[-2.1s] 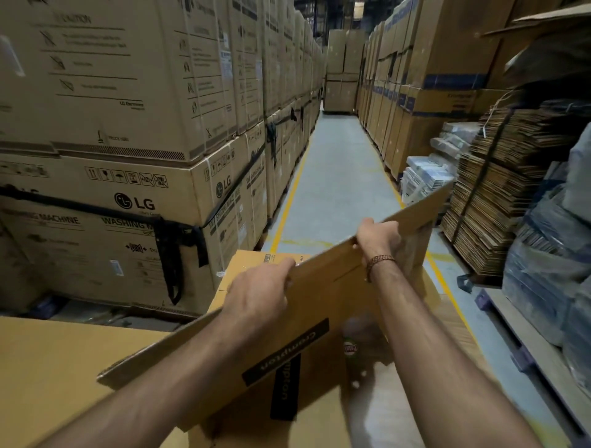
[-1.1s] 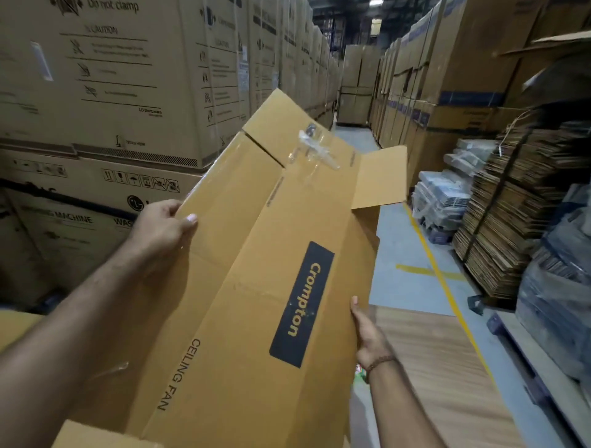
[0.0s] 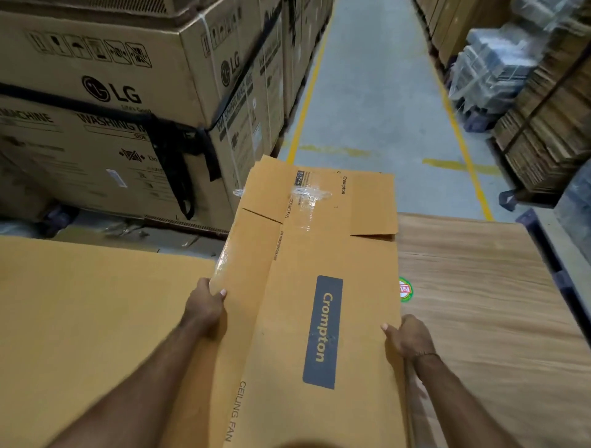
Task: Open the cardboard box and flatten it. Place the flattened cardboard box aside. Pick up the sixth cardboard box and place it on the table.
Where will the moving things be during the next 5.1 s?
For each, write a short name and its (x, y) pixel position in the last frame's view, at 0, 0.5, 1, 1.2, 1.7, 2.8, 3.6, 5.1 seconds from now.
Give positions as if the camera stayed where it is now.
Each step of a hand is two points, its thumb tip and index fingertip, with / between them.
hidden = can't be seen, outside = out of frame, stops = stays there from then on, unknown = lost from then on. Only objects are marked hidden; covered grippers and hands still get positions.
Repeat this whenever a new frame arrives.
flattened Crompton cardboard box: (309, 319) (307, 309) (305, 317) (307, 322) outside stops
left hand: (221, 290)/(212, 287) (223, 301)/(210, 294) (246, 318)/(208, 293) (249, 337)/(225, 305) (180, 415)/(173, 396) unknown
right hand: (382, 327)/(398, 331) (380, 326)/(397, 312) (380, 324)/(393, 311) (377, 326)/(393, 325) (250, 380)/(265, 360) unknown

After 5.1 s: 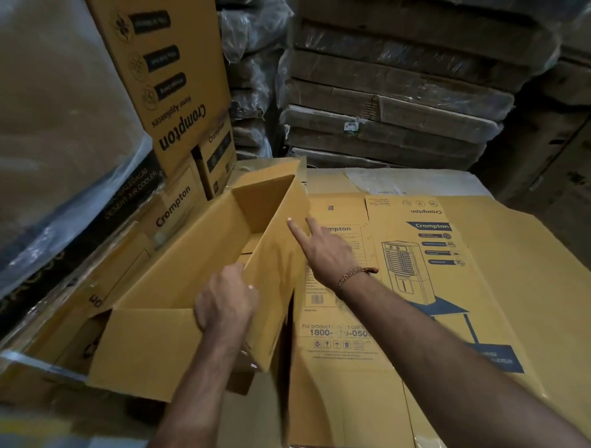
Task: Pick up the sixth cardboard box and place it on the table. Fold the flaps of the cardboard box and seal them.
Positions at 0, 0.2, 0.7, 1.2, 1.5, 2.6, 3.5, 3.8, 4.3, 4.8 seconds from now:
Crompton ceiling fan cardboard box: (222, 272) (248, 259) (497, 235) outside hidden hidden hidden hidden hidden hidden
left hand: (250, 282)/(241, 269) (270, 273)/(264, 245) (417, 274)/(439, 248) outside outside outside outside outside outside outside
right hand: (320, 259)/(292, 215) (311, 241)/(287, 210) (548, 298)/(554, 282) outside unknown

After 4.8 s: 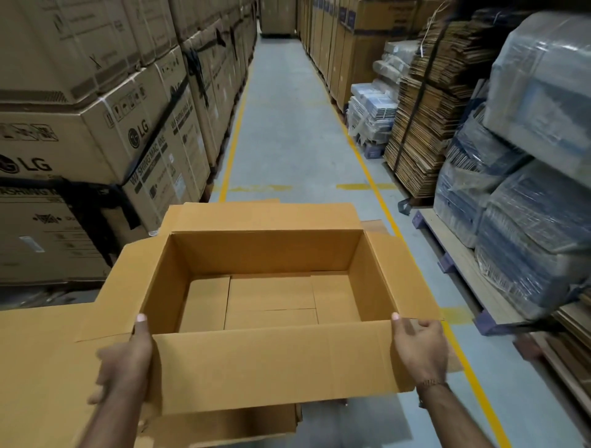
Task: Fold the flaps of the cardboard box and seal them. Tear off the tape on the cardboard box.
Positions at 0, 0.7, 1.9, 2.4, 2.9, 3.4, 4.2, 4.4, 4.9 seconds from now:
Crompton ceiling fan cardboard box: (270, 303) (273, 292) (279, 301) (278, 301) (278, 318) stops
strip of clear packing tape: hidden hidden hidden (363, 324) (325, 293) (325, 293) (325, 293) (325, 293) (331, 297)
strip of clear packing tape: hidden hidden hidden (188, 330) (208, 309) stops
left hand: (144, 318)/(119, 361) (94, 255)/(134, 273) (104, 310)/(106, 311) (101, 284)/(100, 300) (190, 276)/(167, 270) (197, 287)/(182, 274) (183, 287)/(183, 280) (182, 287)/(182, 281) (181, 286)/(180, 284)
right hand: (394, 316)/(414, 326) (418, 240)/(393, 243) (414, 307)/(418, 302) (403, 252)/(421, 261) (352, 268)/(362, 253) (343, 281)/(354, 267) (308, 298)/(311, 301) (307, 297)/(312, 299) (350, 282)/(345, 288)

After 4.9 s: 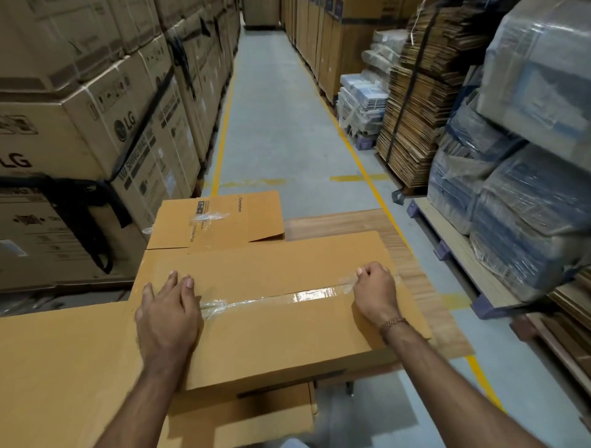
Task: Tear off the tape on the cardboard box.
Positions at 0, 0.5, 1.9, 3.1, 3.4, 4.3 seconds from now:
Crompton ceiling fan cardboard box: (288, 312) (288, 313) (287, 313) (283, 308) (280, 308) (270, 311)
strip of clear packing tape: (356, 285) (398, 271) (413, 273) hidden hidden hidden
strip of clear packing tape: (214, 308) (214, 308) (214, 308) (214, 308) (210, 310) (196, 308)
left hand: (188, 283)/(185, 281) (190, 283)/(185, 280) (191, 283)/(186, 279) (167, 282)/(175, 279) (167, 284)/(169, 277) (199, 325)/(173, 292)
right hand: (365, 271)/(360, 276) (432, 256)/(430, 263) (467, 273)/(464, 279) (217, 303)/(219, 302) (227, 307)/(222, 298) (201, 282)/(197, 282)

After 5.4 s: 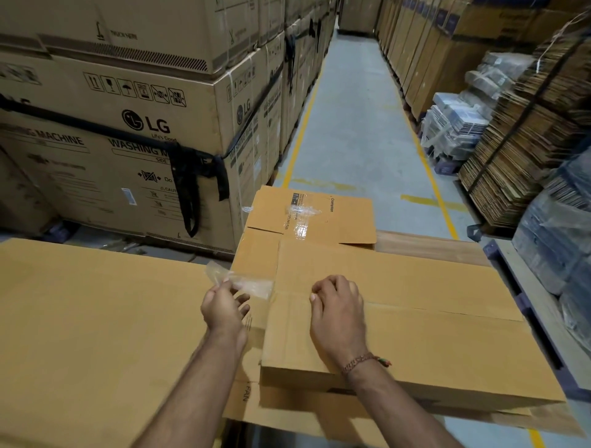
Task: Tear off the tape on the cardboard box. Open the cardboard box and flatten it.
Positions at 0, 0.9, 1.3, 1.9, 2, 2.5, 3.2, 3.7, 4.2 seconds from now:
Crompton ceiling fan cardboard box: (402, 319) (406, 322) (416, 333) (433, 361) (441, 372) (433, 387) (416, 345) (401, 311) (393, 321)
left hand: (230, 285)/(233, 282) (284, 268)/(271, 252) (313, 358)/(310, 284) (308, 356)/(301, 324) (316, 370)/(301, 353) outside/(355, 377) (375, 355)/(357, 344) (373, 268)/(380, 218) (355, 247)/(354, 244)
right hand: (317, 296)/(315, 292) (316, 292)/(318, 297) (327, 289)/(323, 295) (478, 378)/(506, 363) (493, 396)/(518, 398) (483, 447)/(494, 392) (457, 400)/(457, 390) (468, 426)/(459, 406) (475, 424)/(462, 405)

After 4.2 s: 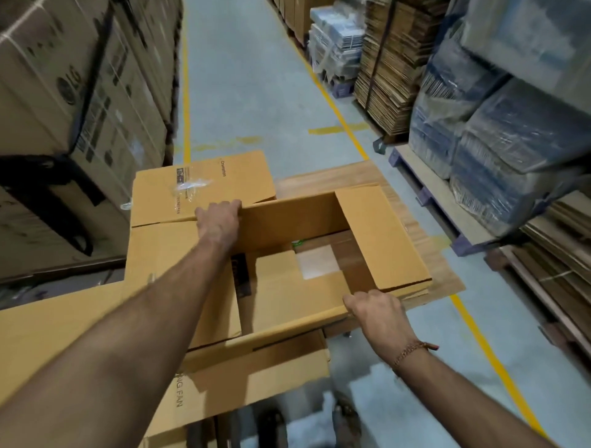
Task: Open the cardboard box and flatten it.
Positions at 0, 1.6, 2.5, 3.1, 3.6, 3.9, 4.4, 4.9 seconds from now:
Crompton ceiling fan cardboard box: (291, 272) (297, 283) (285, 278) (296, 258) (282, 269) (290, 271) (299, 238) (311, 268)
left hand: (236, 213)/(236, 210) (177, 289)/(156, 271) (188, 205)/(147, 207) (190, 200)/(172, 203) (165, 222)/(143, 225) (164, 231)/(154, 239) (245, 190)/(230, 188) (342, 234)/(318, 210)
right hand: (376, 330)/(362, 321) (426, 272)/(425, 271) (439, 305)/(438, 309) (462, 220)/(451, 223) (439, 240)/(437, 235) (447, 247)/(447, 247) (422, 177)/(417, 174) (393, 176)/(384, 179)

